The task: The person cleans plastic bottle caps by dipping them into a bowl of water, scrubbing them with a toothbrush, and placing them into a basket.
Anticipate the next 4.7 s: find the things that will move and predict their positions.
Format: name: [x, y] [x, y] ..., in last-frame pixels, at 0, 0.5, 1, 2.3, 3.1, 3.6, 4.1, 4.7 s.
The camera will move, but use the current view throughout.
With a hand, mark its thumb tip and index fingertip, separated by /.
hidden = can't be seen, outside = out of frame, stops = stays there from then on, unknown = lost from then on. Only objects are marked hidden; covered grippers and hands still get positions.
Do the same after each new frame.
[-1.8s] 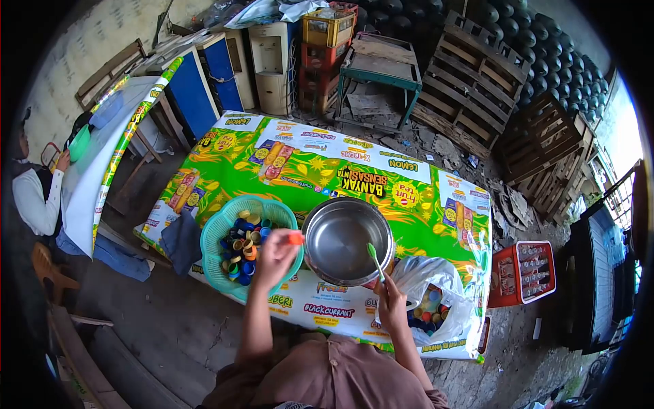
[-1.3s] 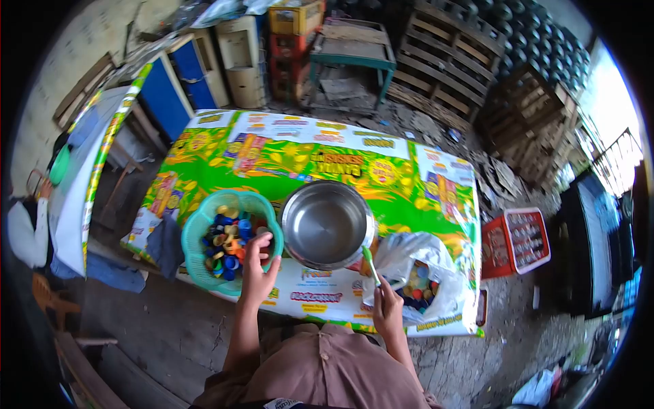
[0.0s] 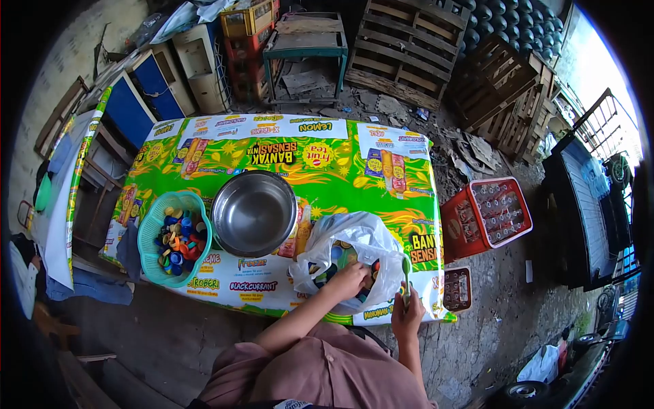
green and white toothbrush: [407, 281] [404, 295] [368, 279] [316, 243] [270, 216] [266, 214] stops
gold bottle cap: hidden hidden [284, 247] [260, 211] [243, 204] stops
left hand: [364, 283]/[367, 277] [364, 284]/[369, 273] [286, 257]/[285, 240] [261, 218]/[259, 209] [245, 212]/[236, 203] [249, 216]/[239, 206] [243, 213]/[245, 204] [237, 210]/[243, 207]
right hand: [399, 294]/[405, 284] [393, 306]/[401, 296] [358, 290]/[362, 280] [307, 266]/[312, 251] [275, 236]/[277, 222] [272, 238]/[273, 222] stops

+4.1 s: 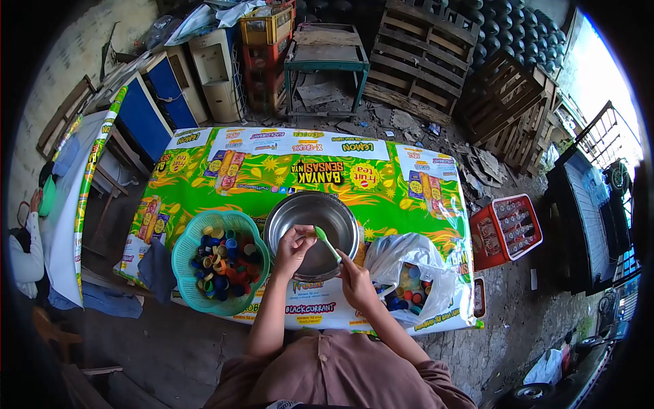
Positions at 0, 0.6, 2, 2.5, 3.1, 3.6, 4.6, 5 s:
green and white toothbrush: [330, 246] [332, 242] [317, 249] [321, 249] [320, 242] [315, 250] [329, 256] [375, 284]
left hand: [312, 238]/[312, 228] [302, 234]/[307, 230] [303, 242]/[302, 233] [302, 240]/[302, 232] [296, 234]/[308, 236] [292, 230]/[312, 243] [202, 246]/[189, 226] [277, 287]/[280, 267]
right hand: [343, 265]/[342, 250] [341, 265]/[340, 249] [331, 266]/[326, 245] [334, 266]/[327, 246] [331, 262]/[325, 241] [332, 268]/[326, 247] [336, 280]/[333, 258] [364, 304]/[372, 290]

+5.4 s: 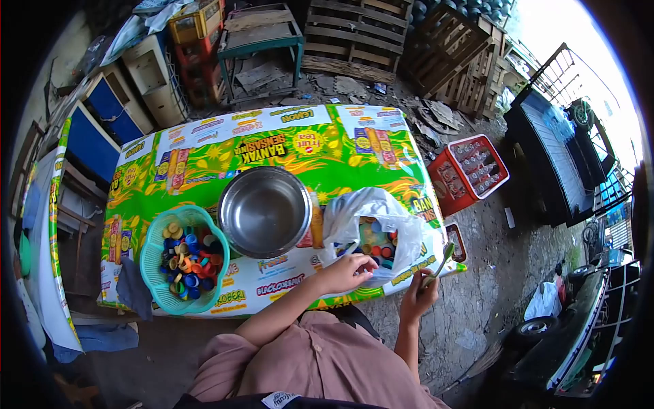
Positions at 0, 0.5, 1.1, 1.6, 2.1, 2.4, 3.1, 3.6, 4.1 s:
green and white toothbrush: [441, 266] [455, 268] [400, 242] [392, 236] [404, 242] [387, 241] [337, 213] [287, 214] [280, 226]
orange-red bottle cap: hidden [391, 234] [386, 252] [359, 251] [272, 221] [270, 214] [268, 216] [261, 214] [263, 212]
blue bottle cap: hidden hidden [388, 250] [372, 251] hidden hidden hidden hidden hidden
left hand: [371, 275]/[374, 266] [383, 255]/[388, 246] [387, 260]/[386, 248] [361, 260]/[364, 244] [277, 227]/[269, 214] [273, 222]/[271, 199] [275, 223]/[264, 201] [268, 221]/[233, 187] [270, 219]/[234, 186]
right hand: [419, 272]/[419, 272] [441, 275]/[442, 274] [389, 255]/[386, 245] [376, 257]/[373, 249] [387, 259]/[394, 245] [371, 255]/[378, 241] [336, 238]/[337, 220] [298, 236]/[291, 218] [300, 240]/[291, 221]

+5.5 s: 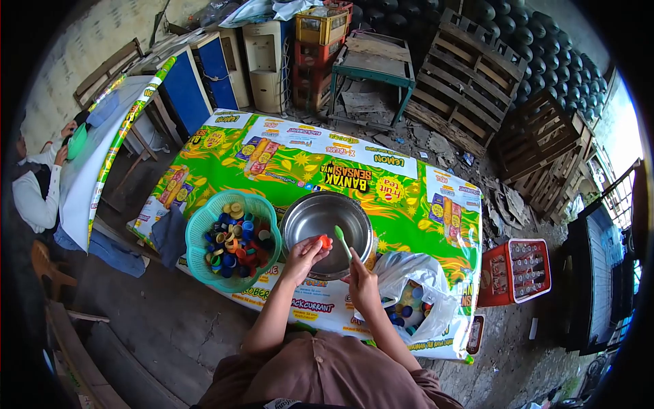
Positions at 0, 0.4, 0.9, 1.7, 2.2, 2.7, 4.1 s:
green and white toothbrush: [345, 247] [346, 248] [348, 247] [345, 259] [365, 267] [468, 327] [402, 313]
orange-red bottle cap: [325, 242] [330, 244] [330, 241] [245, 228] [215, 225] stops
left hand: [320, 241]/[326, 236] [321, 240]/[330, 241] [318, 235]/[332, 239] [241, 232]/[241, 221] [235, 241]/[225, 219] [402, 326]/[409, 320] [327, 250]/[333, 238]
right hand: [350, 269]/[351, 251] [351, 270]/[352, 251] [350, 271]/[351, 252] [352, 280]/[351, 261] [368, 290]/[367, 273] [449, 332]/[451, 331] [385, 319]/[390, 316]

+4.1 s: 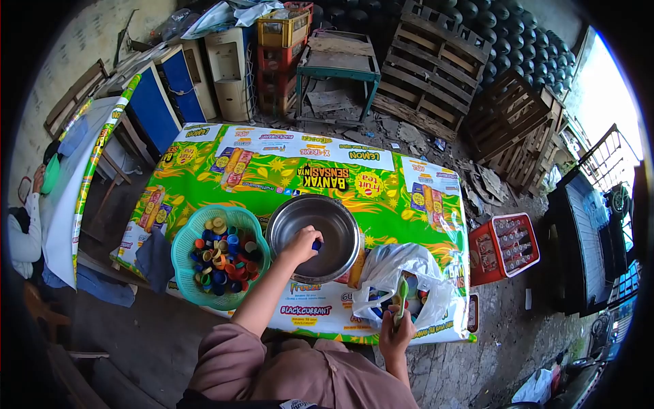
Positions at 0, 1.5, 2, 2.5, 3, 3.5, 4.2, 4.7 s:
green and white toothbrush: [402, 305] [320, 253] [332, 257] [338, 246] [338, 251] [326, 251] [333, 251] [336, 252]
left hand: [315, 253]/[320, 240] [320, 255]/[300, 221] [321, 253]/[300, 220] [322, 253]/[302, 217] [320, 249]/[299, 217] [322, 254]/[300, 216] [317, 249]/[306, 223] [313, 243]/[315, 231]
right hand: [386, 313]/[391, 309] [334, 273]/[333, 251] [342, 278]/[339, 256] [342, 268]/[342, 246] [342, 275]/[339, 253] stops

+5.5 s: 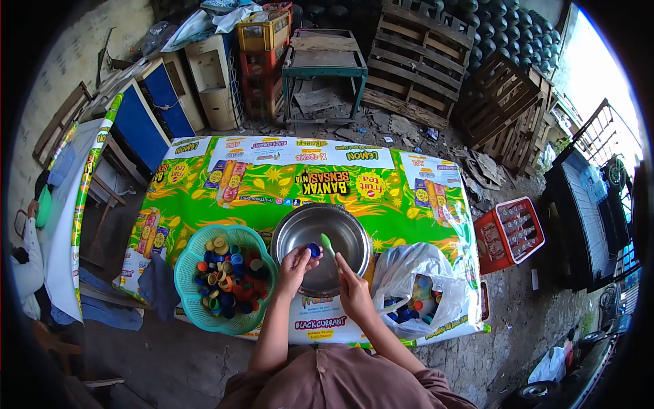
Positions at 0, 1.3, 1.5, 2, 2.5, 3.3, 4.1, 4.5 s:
green and white toothbrush: [333, 254] [340, 252] [353, 252] [487, 288] [503, 314] [489, 308] [455, 291] [444, 291]
blue bottle cap: [314, 249] [316, 252] [265, 255] hidden hidden hidden hidden hidden
left hand: [307, 249]/[314, 246] [310, 251]/[317, 247] [266, 262]/[261, 245] [280, 307]/[267, 286] [432, 299]/[436, 288] [434, 311]/[440, 297] [438, 318]/[442, 300] [423, 316]/[426, 300]
right hand: [341, 277]/[339, 254] [346, 274]/[344, 252] [359, 280]/[359, 254] [474, 307]/[485, 289] [490, 330]/[499, 318] [480, 325]/[488, 312] [443, 311]/[444, 299] [432, 315]/[435, 304]

